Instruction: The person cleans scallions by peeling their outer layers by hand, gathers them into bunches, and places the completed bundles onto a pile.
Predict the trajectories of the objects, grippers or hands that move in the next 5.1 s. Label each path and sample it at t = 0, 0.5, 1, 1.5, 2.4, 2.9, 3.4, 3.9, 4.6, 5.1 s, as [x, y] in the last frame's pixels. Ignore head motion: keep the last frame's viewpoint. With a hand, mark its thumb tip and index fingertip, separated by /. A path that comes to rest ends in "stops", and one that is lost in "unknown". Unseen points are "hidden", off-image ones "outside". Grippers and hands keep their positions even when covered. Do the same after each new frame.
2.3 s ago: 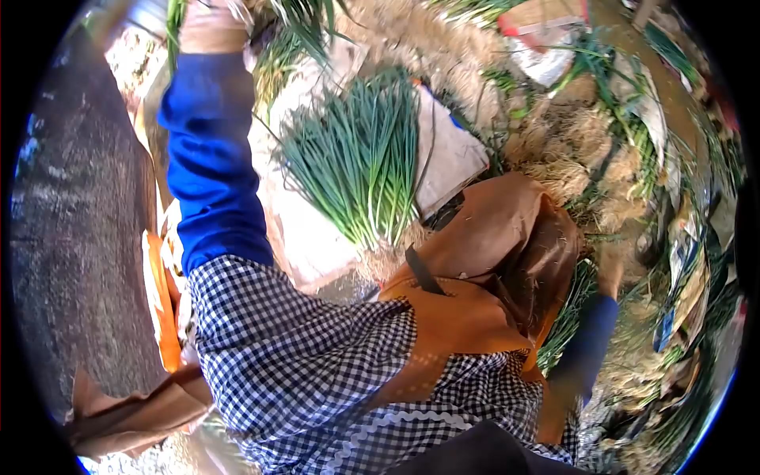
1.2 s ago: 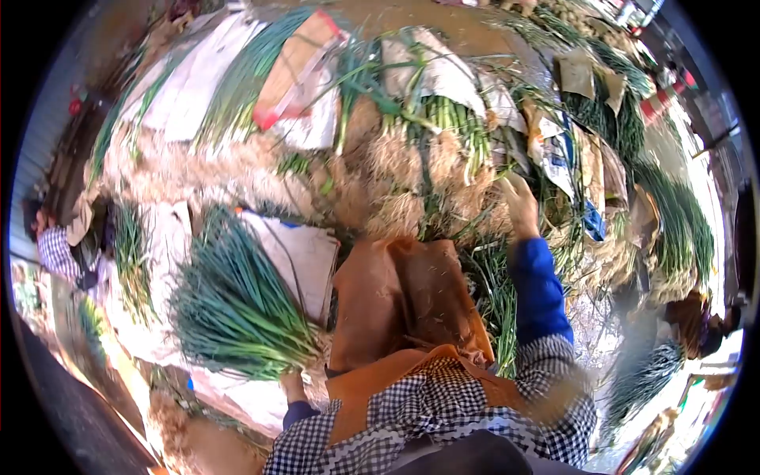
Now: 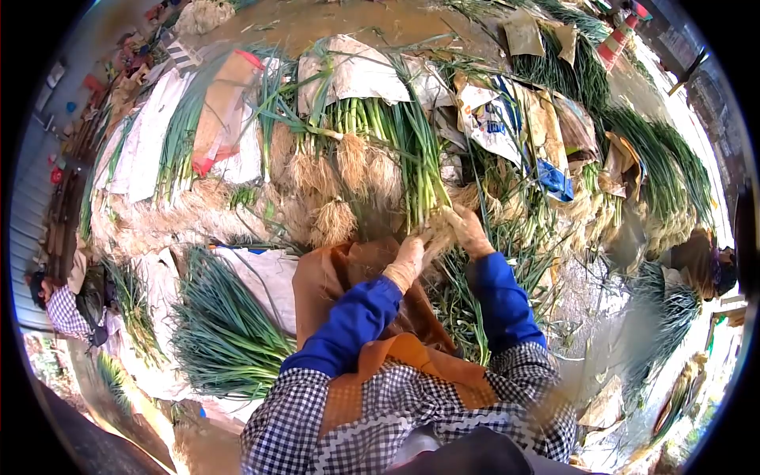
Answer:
bunch of green scallions with roots: [422, 172] [423, 174] [417, 180] [417, 178] [420, 188] [415, 187] [416, 188] [408, 186] [409, 196] [410, 196]
left hand: [431, 229]/[436, 223] [438, 247]/[430, 233] [416, 248]/[423, 252] [403, 249]/[413, 251] [434, 268]/[442, 265] [435, 273]/[430, 269] [423, 264]/[428, 265] [416, 263]/[420, 262] [422, 265]/[430, 262] [419, 265]/[428, 265]
right hand: [446, 211]/[445, 212] [447, 229]/[434, 226] [506, 307]/[510, 304] [451, 213]/[446, 220] [435, 233]/[428, 232] [423, 220]/[437, 228] [496, 290]/[503, 292] [440, 225]/[430, 228] [472, 299]/[476, 291] [441, 231]/[432, 237]

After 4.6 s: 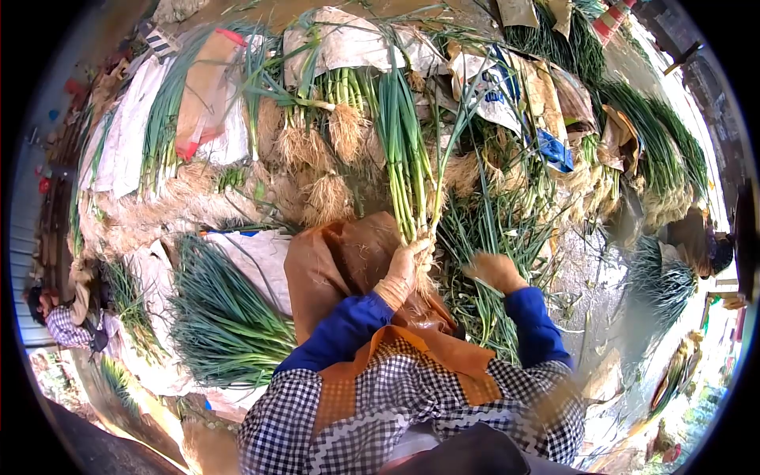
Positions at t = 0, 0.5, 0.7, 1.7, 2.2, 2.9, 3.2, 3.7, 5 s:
bunch of green scallions with roots: [407, 166] [409, 167] [407, 163] [411, 166] [420, 164] [385, 148] [369, 143] [380, 149] [399, 161]
left hand: [424, 238]/[431, 235] [422, 238]/[431, 239] [417, 238]/[426, 238] [430, 248]/[435, 242] [437, 248]/[441, 244] [379, 223]/[398, 222] [371, 219]/[384, 212] [390, 226]/[402, 222] [407, 237]/[412, 232]
right hand: [477, 273]/[480, 264] [442, 203]/[433, 208] [418, 190]/[405, 194] [445, 117]/[447, 120] [520, 261]/[525, 251] [487, 224]/[487, 223] [409, 206]/[417, 201] [417, 197]/[412, 206] [419, 222]/[432, 222]

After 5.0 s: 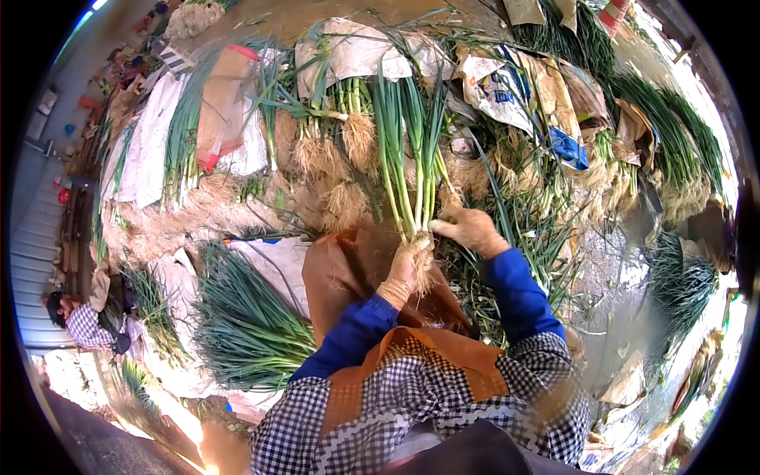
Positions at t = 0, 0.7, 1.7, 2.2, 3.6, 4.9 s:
bunch of green scallions with roots: [411, 166] [412, 164] [414, 171] [414, 168] [416, 170] [377, 141]
left hand: [422, 241]/[427, 236] [426, 242]/[429, 239] [437, 248]/[443, 246] [438, 250]/[444, 245] [428, 252]/[438, 249] [393, 227]/[400, 214]
right hand: [432, 226]/[446, 225] [478, 283]/[480, 290] [445, 189]/[449, 192] [440, 191]/[441, 192] [430, 236]/[421, 242] [429, 173]/[438, 170]

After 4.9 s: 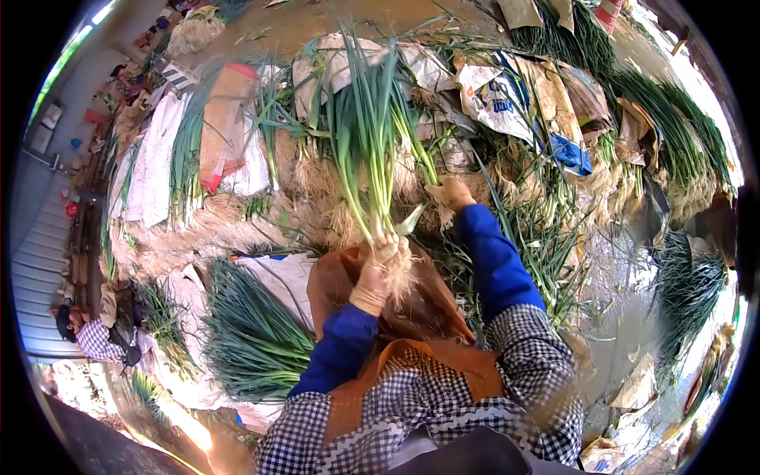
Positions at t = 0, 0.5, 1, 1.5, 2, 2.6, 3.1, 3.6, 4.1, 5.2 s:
bunch of green scallions with roots: [373, 160] [401, 186] [406, 187] [400, 182] [395, 185] [409, 192] [405, 186] [409, 194] [415, 196] [399, 180]
left hand: [391, 247]/[398, 233] [420, 261]/[426, 255] [427, 261]/[428, 256] [410, 260]/[420, 255] [393, 258]/[407, 254] [411, 260]/[421, 256] [403, 262]/[418, 255] [415, 274]/[426, 257] [426, 284]/[430, 265] [190, 312]/[220, 311]
right hand: [429, 188]/[439, 184] [486, 254]/[483, 264] [429, 198]/[437, 197] [511, 250]/[517, 240] [529, 241]/[519, 256] [443, 275]/[450, 274] [418, 250]/[417, 244] [429, 282]/[434, 265] [507, 249]/[507, 250] [446, 184]/[451, 179]

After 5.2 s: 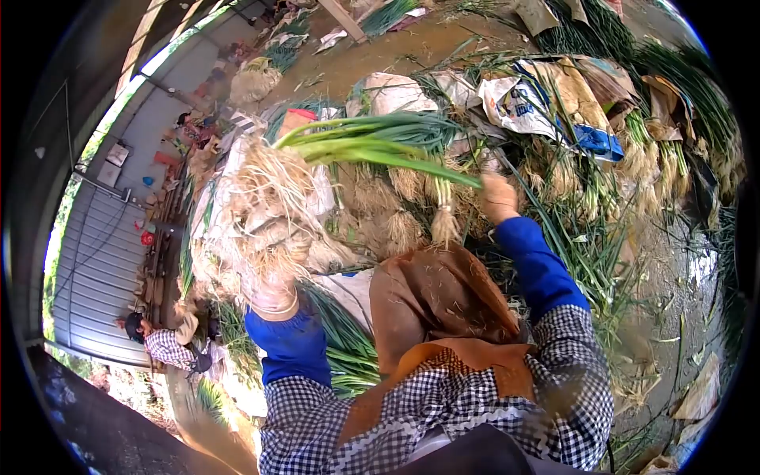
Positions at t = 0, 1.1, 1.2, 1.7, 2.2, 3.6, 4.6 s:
bunch of green scallions with roots: [338, 145] [210, 299] [224, 309] [216, 324] [256, 331] [341, 362] hidden
left hand: [247, 200]/[260, 199] [181, 295]/[188, 284] [200, 308]/[202, 301] [190, 344]/[191, 331] [253, 347]/[256, 333] [381, 387]/[372, 387] [469, 244]/[467, 233]
right hand: [479, 188]/[483, 183] [237, 284]/[241, 290] [264, 282]/[277, 291] [310, 263]/[305, 251] [283, 328]/[290, 321] [502, 197]/[511, 199] [464, 229]/[462, 227]

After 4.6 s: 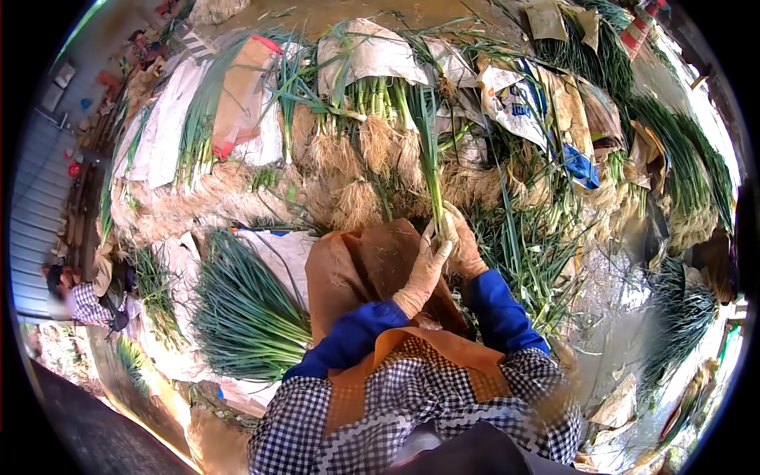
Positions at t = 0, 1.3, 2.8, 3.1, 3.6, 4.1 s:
small bunch of scallions: [432, 172] [399, 144] [410, 157] [416, 167] [430, 173] [447, 191]
white and tan sack with blue print: [537, 114] [542, 111] [606, 154] [614, 221] stops
left hand: [446, 240]/[441, 224] [397, 204]/[408, 198] [425, 203]/[427, 201] [441, 222]/[440, 224] [464, 234]/[462, 226] [452, 245]/[457, 242]
right hand: [441, 221]/[436, 216] [521, 166]/[544, 152] [542, 182]/[549, 182] [488, 188]/[495, 187] [479, 173]/[488, 175] [484, 242]/[477, 252]

